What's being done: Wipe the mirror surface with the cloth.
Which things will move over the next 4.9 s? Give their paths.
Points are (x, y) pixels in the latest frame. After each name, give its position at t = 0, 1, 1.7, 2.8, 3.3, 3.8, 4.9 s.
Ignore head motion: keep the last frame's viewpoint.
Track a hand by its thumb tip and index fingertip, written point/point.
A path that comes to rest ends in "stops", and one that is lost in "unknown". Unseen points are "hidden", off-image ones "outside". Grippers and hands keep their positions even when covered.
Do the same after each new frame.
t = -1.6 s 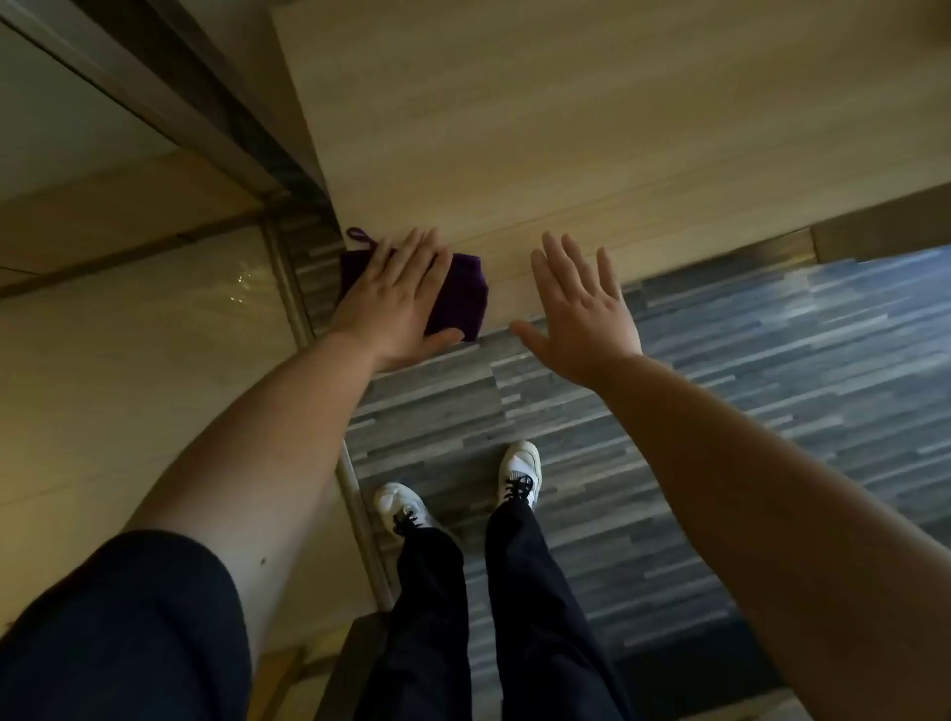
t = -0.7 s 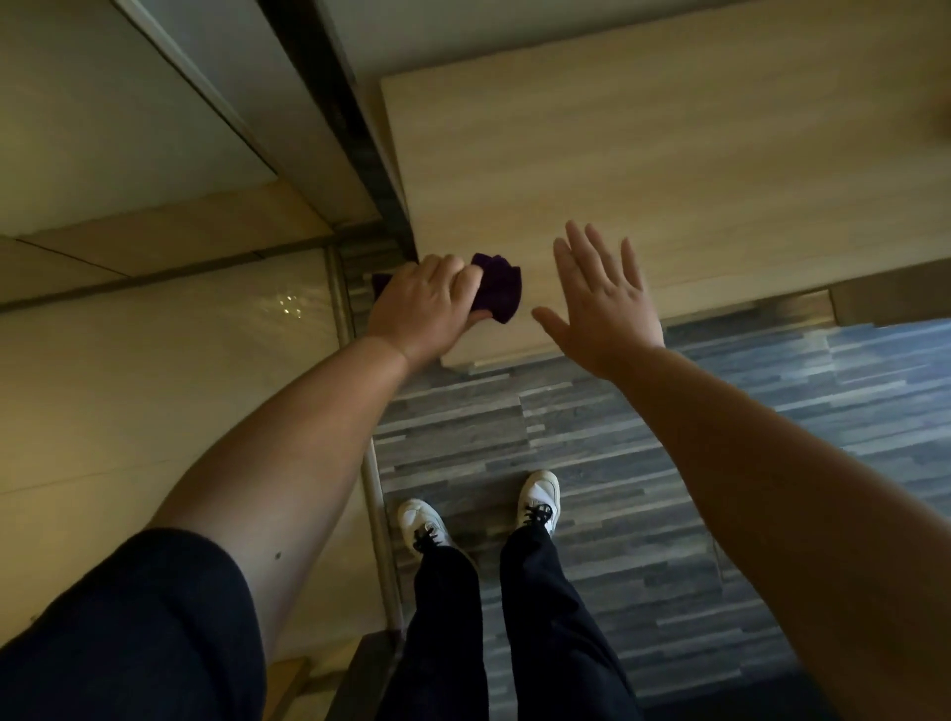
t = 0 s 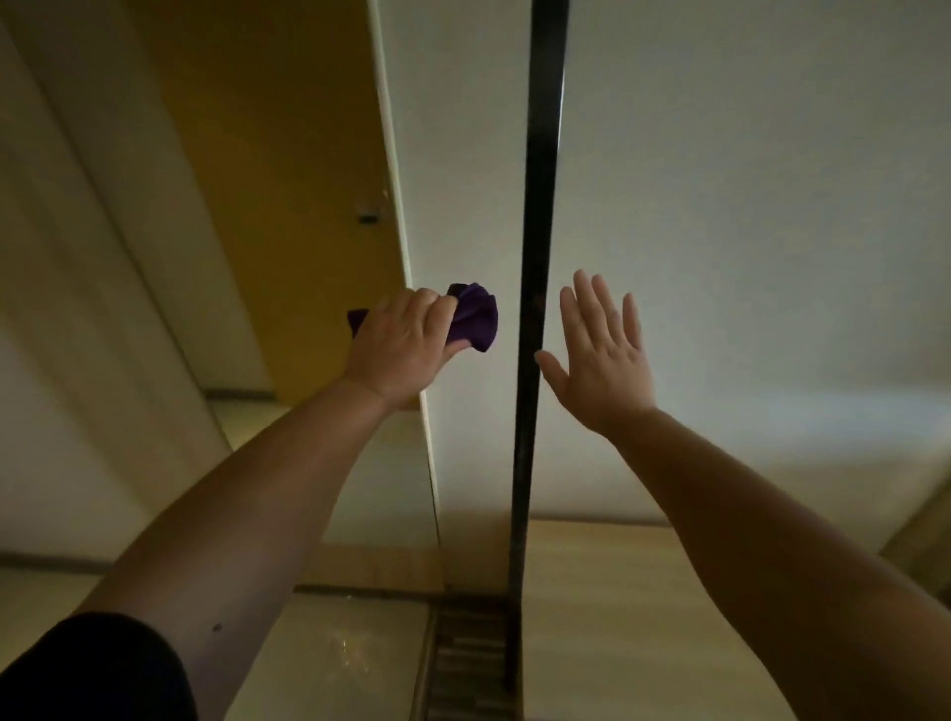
purple cloth: (428, 320) (95, 69) (108, 13) outside outside outside outside
left hand: (465, 337)/(440, 305) (159, 102)/(102, 36) (160, 36)/outside outside outside outside outside
right hand: (542, 347)/(571, 288) (286, 79)/outside outside outside outside outside outside

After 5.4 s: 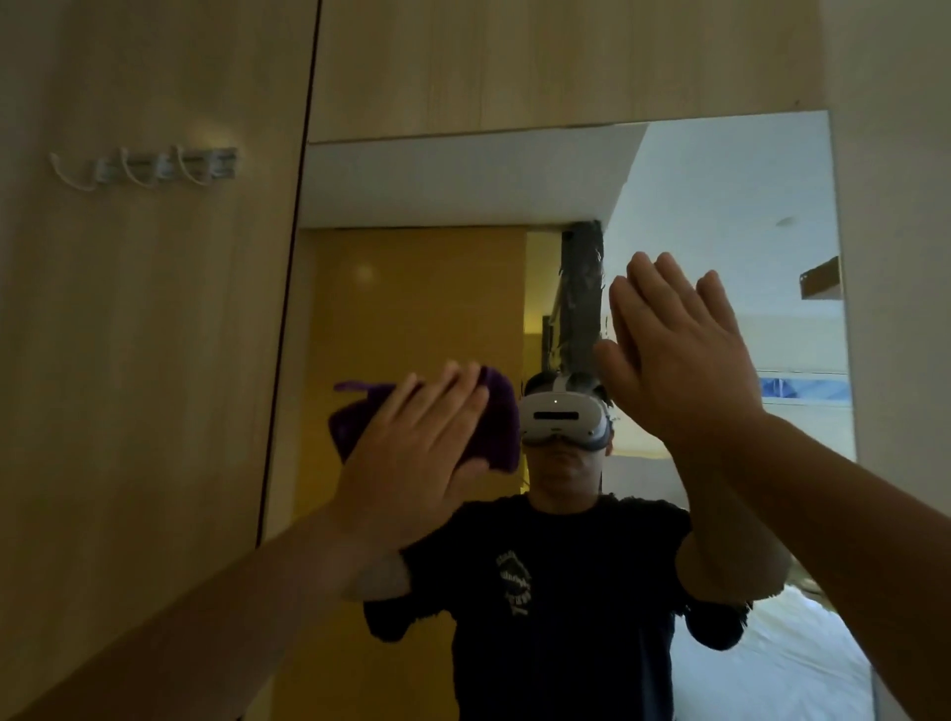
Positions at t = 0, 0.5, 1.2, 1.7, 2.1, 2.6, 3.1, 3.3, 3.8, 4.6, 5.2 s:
purple cloth: (425, 422) (422, 504) (539, 151) (516, 528) (519, 533) (624, 123) (630, 396) (623, 560) (643, 466) (762, 251) (750, 625)
left hand: (483, 451)/(473, 384) (471, 516)/(469, 465) (598, 157)/(587, 106) (581, 569)/(582, 496) (575, 551)/(576, 496) (687, 116)/(671, 68) (706, 429)/(692, 363) (691, 610)/(694, 531) (697, 481)/(692, 426) (843, 277)/(829, 220) (817, 683)/(825, 606)
right hand: (605, 338)/(623, 291) (669, 330)/(694, 269) (666, 333)/(689, 272) (700, 326)/(697, 285) (759, 342)/(777, 281) (765, 342)/(770, 282) (811, 335)/(795, 282) (810, 333)/(787, 287) (869, 352)/(876, 300) (868, 356)/(876, 300) (898, 362)/(882, 316)

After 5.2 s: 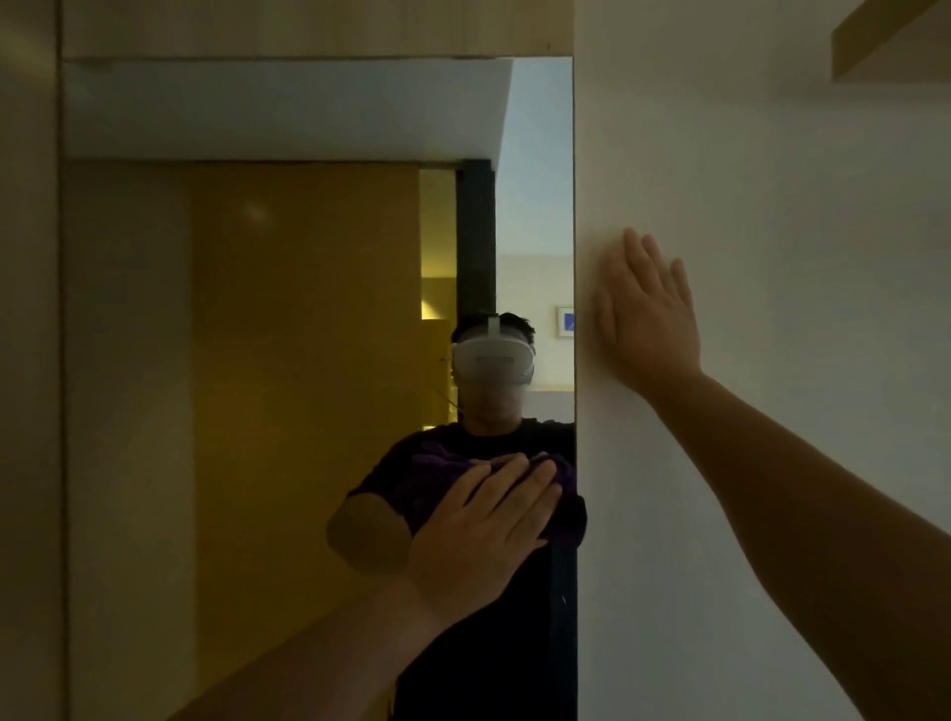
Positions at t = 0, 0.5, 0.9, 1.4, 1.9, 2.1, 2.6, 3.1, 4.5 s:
purple cloth: (498, 500) (294, 483) (62, 437) (134, 382) (124, 698) (109, 669) (223, 326) (223, 559) (322, 452)
left hand: (539, 534)/(549, 479) (347, 485)/(340, 440) (113, 441)/(121, 395) (191, 410)/(191, 355) (166, 717)/(192, 670) (153, 655)/(179, 622) (264, 335)/(273, 289) (277, 590)/(278, 533) (378, 490)/(373, 414)
right hand: (606, 287)/(615, 249) (429, 387)/(438, 333) (311, 456)/(333, 394) (320, 454)/(336, 394) (323, 450)/(336, 392) (333, 459)/(342, 400) (414, 457)/(443, 398) (417, 457)/(441, 396) (446, 464)/(476, 400)

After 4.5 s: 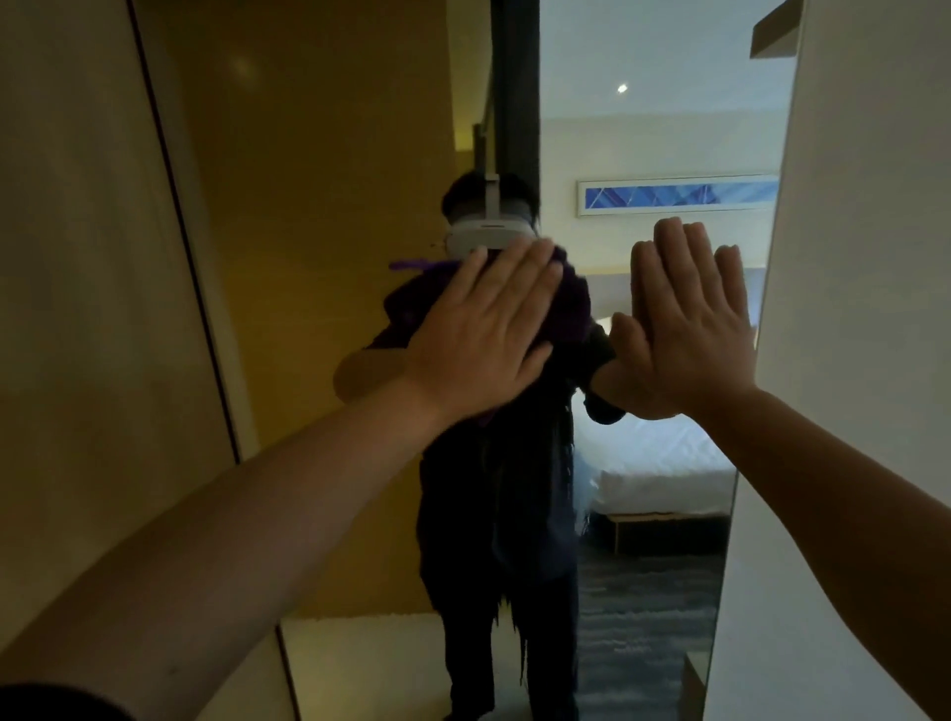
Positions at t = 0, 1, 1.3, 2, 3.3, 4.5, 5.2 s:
purple cloth: (487, 302) (543, 234) (592, 162) (566, 523) (657, 510) (407, 670) (327, 493)
left hand: (552, 339)/(546, 255) (565, 242)/(577, 170) (648, 178)/(651, 97) (596, 537)/(622, 500) (693, 537)/(713, 494) (428, 653)/(451, 608) (371, 505)/(380, 466)
right hand: (623, 309)/(651, 237) (715, 317)/(720, 253) (708, 317)/(720, 250) (740, 302)/(766, 231) (785, 312)/(813, 250) (536, 529)/(533, 464) (501, 516)/(508, 460)

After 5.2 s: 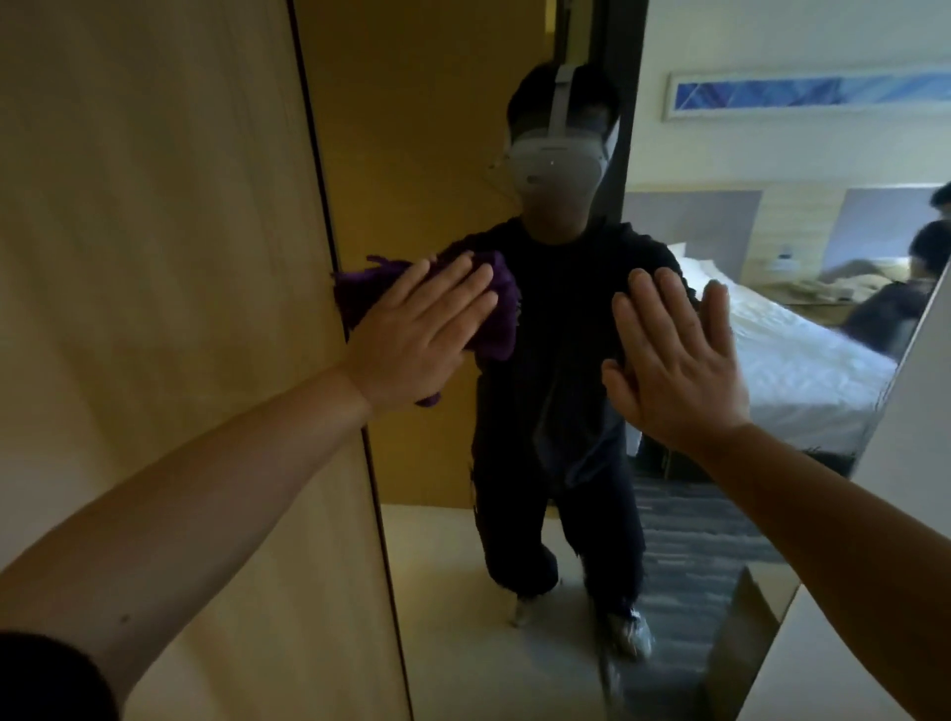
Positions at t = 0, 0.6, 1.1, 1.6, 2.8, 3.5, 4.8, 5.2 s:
purple cloth: (426, 308) (420, 542) (531, 298) (493, 545) (584, 558) (754, 276) (879, 275) (777, 504)
left hand: (469, 330)/(485, 279) (445, 556)/(471, 536) (565, 307)/(596, 269) (516, 565)/(548, 541) (611, 582)/(644, 554) (784, 283)/(819, 235) (918, 276)/outside (813, 525)/(855, 494)
right hand: (609, 353)/(627, 288) (612, 350)/(634, 285) (683, 384)/(713, 321) (679, 386)/(713, 328) (764, 382)/(797, 327) (863, 376)/(884, 319) (912, 381)/outside (908, 381)/(945, 327)

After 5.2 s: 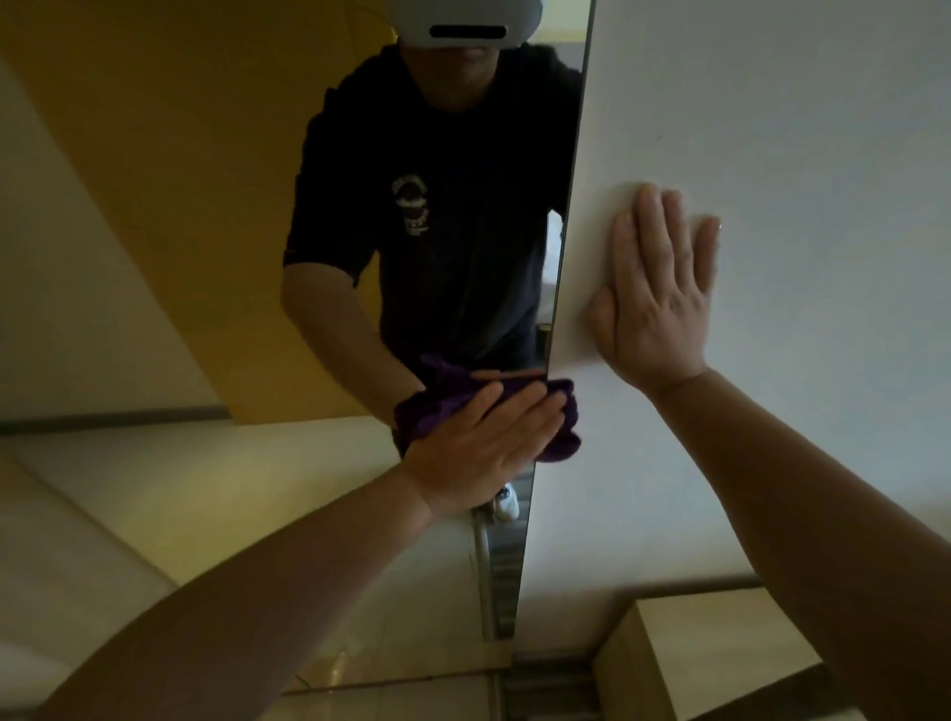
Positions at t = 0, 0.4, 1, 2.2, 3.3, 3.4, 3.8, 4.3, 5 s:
purple cloth: (487, 418) (476, 485) (327, 519) (196, 548) (133, 511) (154, 530) (225, 585) (221, 610) (268, 562)
left hand: (522, 433)/(557, 398) (494, 512)/(529, 483) (363, 519)/(395, 487) (190, 541)/(190, 525) (189, 511)/(137, 477) (211, 532)/(165, 501) (266, 588)/(247, 563) (240, 596)/(234, 578) (316, 569)/(304, 546)
right hand: (608, 270)/(633, 202) (614, 268)/(635, 203) (552, 352)/(569, 272) (358, 486)/(347, 454) (353, 503)/(351, 470) (353, 504)/(349, 469) (343, 514)/(338, 479) (336, 518)/(327, 486) (372, 518)/(370, 490)

